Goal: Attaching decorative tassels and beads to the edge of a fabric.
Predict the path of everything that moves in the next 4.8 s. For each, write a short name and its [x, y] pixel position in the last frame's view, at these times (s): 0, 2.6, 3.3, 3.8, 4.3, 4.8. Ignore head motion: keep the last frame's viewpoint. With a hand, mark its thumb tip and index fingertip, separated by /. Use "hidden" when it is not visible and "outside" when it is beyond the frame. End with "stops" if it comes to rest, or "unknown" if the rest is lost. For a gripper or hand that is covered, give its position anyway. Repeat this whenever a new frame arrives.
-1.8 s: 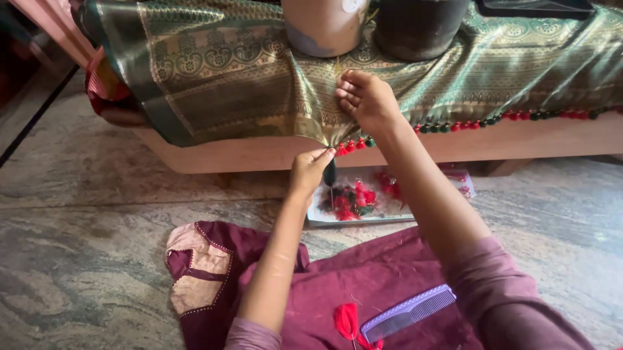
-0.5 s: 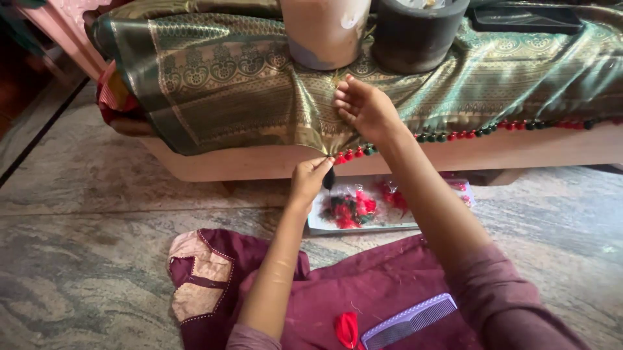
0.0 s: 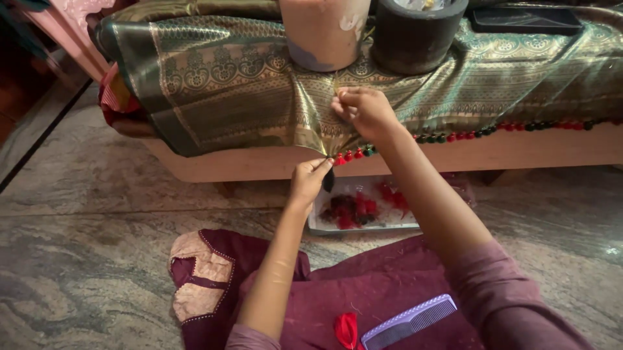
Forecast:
dark green thread bundle with needle: [328, 180] [311, 170] [316, 172] [318, 172] [322, 174] [328, 183]
thin gold thread: [336, 94] hidden [564, 343] [424, 234] [364, 188] [331, 163]
green and gold sari with tassels: [331, 92] [337, 92] [343, 95] [342, 93] [348, 94] [352, 102]
left hand: [330, 160]/[335, 164] [312, 152]/[314, 152] [319, 153]/[321, 154] [320, 154]/[321, 152] [325, 156]/[325, 154] [327, 164]/[334, 166]
right hand: [345, 94]/[340, 92] outside [579, 309]/[562, 291] outside outside [337, 162]/[336, 160]

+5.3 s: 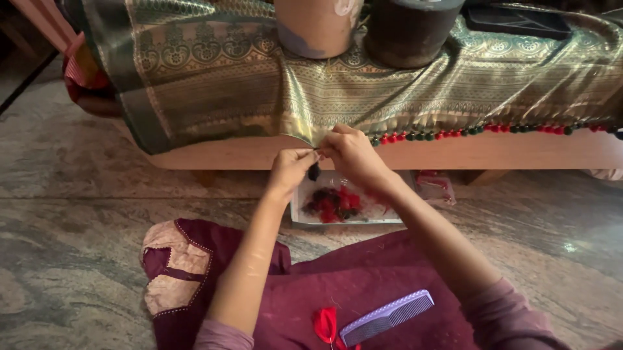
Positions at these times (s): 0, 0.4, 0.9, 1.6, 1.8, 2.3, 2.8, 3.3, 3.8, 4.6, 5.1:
dark green thread bundle with needle: [313, 171] [316, 154] [313, 154] [308, 155] [304, 153] [306, 153] [307, 153] [309, 171] stops
green and gold sari with tassels: [343, 89] [341, 89] [334, 85] stops
left hand: [318, 153]/[324, 155] [319, 153]/[320, 155] [311, 151]/[307, 153] [309, 154]/[311, 154] [306, 156]/[307, 154] [311, 156]/[308, 154] [306, 155]/[308, 154] [307, 155]/[313, 154] [309, 158]/[315, 155] [306, 155]/[307, 155] [310, 157]/[313, 156]
right hand: [328, 147]/[326, 148] [329, 133]/[325, 131] [295, 140]/[290, 134] [315, 158]/[317, 153] [328, 159]/[324, 152] [298, 143]/[300, 142] [311, 159]/[311, 151] [335, 164]/[328, 154] [320, 162]/[316, 151] [291, 139]/[290, 136] [319, 158]/[318, 151]

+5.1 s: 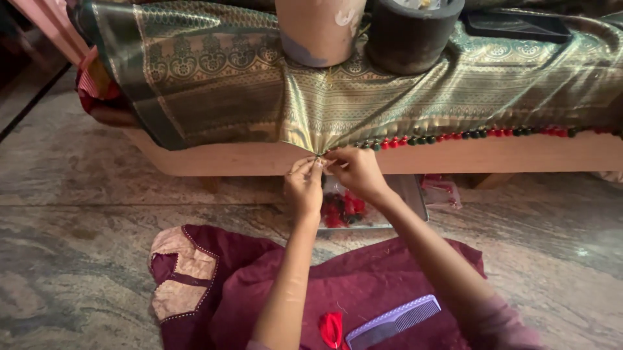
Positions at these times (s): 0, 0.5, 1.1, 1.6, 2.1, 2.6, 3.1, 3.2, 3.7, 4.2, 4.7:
dark green thread bundle with needle: [322, 177] [325, 173] [328, 167] [328, 167] [332, 169] [327, 170] [329, 166] [329, 164] [326, 170] stops
thin gold thread: [323, 158] [326, 154] [337, 145] [333, 147] [330, 148] [326, 150] hidden hidden hidden [321, 150] [321, 150]
left hand: [320, 162]/[322, 161] [323, 159]/[322, 159] [328, 153]/[327, 155] [331, 152]/[334, 154] [332, 147]/[333, 143] [323, 143]/[321, 144] [324, 146]/[322, 145] [324, 146]/[322, 145] [321, 146]/[318, 148] [313, 143]/[313, 143] [313, 144]/[311, 148]
right hand: [328, 163]/[327, 156] [337, 160]/[334, 154] [342, 151]/[344, 141] [338, 147]/[333, 147] [337, 145]/[333, 147] [329, 153]/[330, 152] [335, 151]/[334, 143] [335, 151]/[332, 143] [327, 156]/[329, 145] [334, 149]/[332, 149] [333, 156]/[332, 156]

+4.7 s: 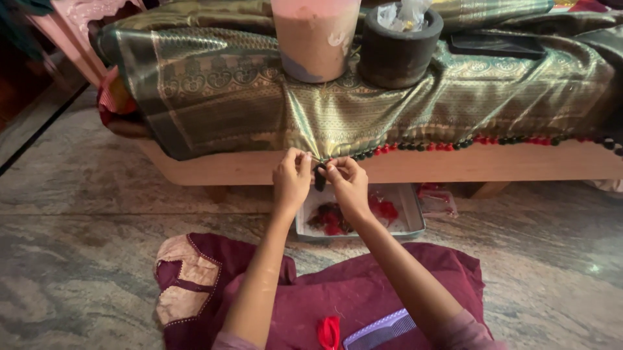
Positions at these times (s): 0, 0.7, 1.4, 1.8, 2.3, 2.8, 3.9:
left hand: [311, 154]/[309, 158] [322, 153]/[320, 151] [316, 149]/[312, 148] [317, 152]/[313, 150] [317, 152]/[313, 153] [317, 149]/[318, 148] [325, 138]/[329, 158]
right hand: [330, 166]/[329, 166] [327, 157]/[329, 151] [326, 151]/[324, 145] [324, 155]/[324, 148] [329, 154]/[328, 148] [325, 158]/[324, 153] [341, 147]/[339, 147]

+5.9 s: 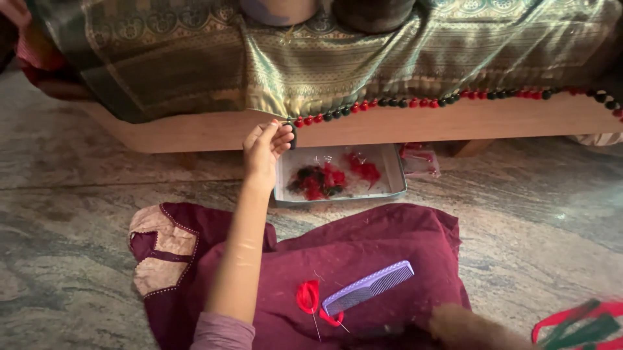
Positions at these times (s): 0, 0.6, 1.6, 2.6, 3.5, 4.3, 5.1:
dark green thread bundle with needle: [292, 137] [289, 123] [300, 128] [298, 148] stops
black-handled scissors: [399, 335] [350, 196] [356, 214] [395, 166] [369, 146] stops
green and gold sari with tassels: [311, 60] [323, 52] [324, 55] [326, 47] [320, 47] stops
left hand: [274, 122]/[278, 125] [277, 124]/[281, 125] [290, 122]/[287, 116] [303, 128]/[312, 133] [301, 135]/[310, 140] [300, 132]/[310, 139] [298, 129]/[305, 137]

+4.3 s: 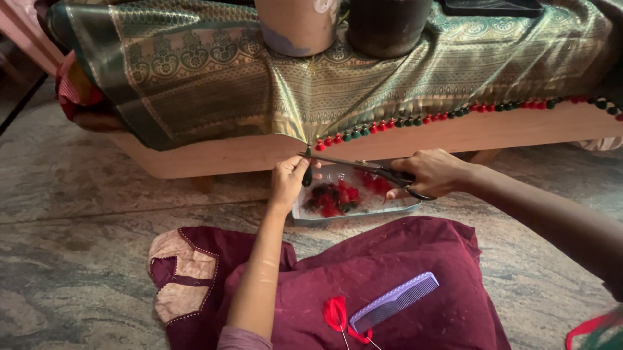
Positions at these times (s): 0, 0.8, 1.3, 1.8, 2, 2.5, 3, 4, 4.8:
dark green thread bundle with needle: [308, 174] [305, 171] [288, 187] [293, 194] [301, 196] [292, 198] [318, 215] hidden [251, 290]
black-handled scissors: [378, 170] [375, 170] [388, 271] [379, 320] [375, 342] [375, 342] [375, 342] [375, 342] [349, 341]
green and gold sari with tassels: [329, 83] [328, 85] [309, 86] [309, 86] [309, 86] [309, 86] [309, 86] [300, 90] [281, 86]
left hand: [307, 157]/[317, 164] [305, 154]/[312, 161] [285, 171]/[293, 172] [286, 179]/[292, 178] [294, 180]/[300, 180] [289, 182]/[294, 182] [313, 200]/[319, 201] [265, 151]/[263, 134] [277, 139]/[283, 139]
right hand: [391, 199]/[417, 185] [391, 198]/[403, 181] [389, 294]/[399, 284] unknown

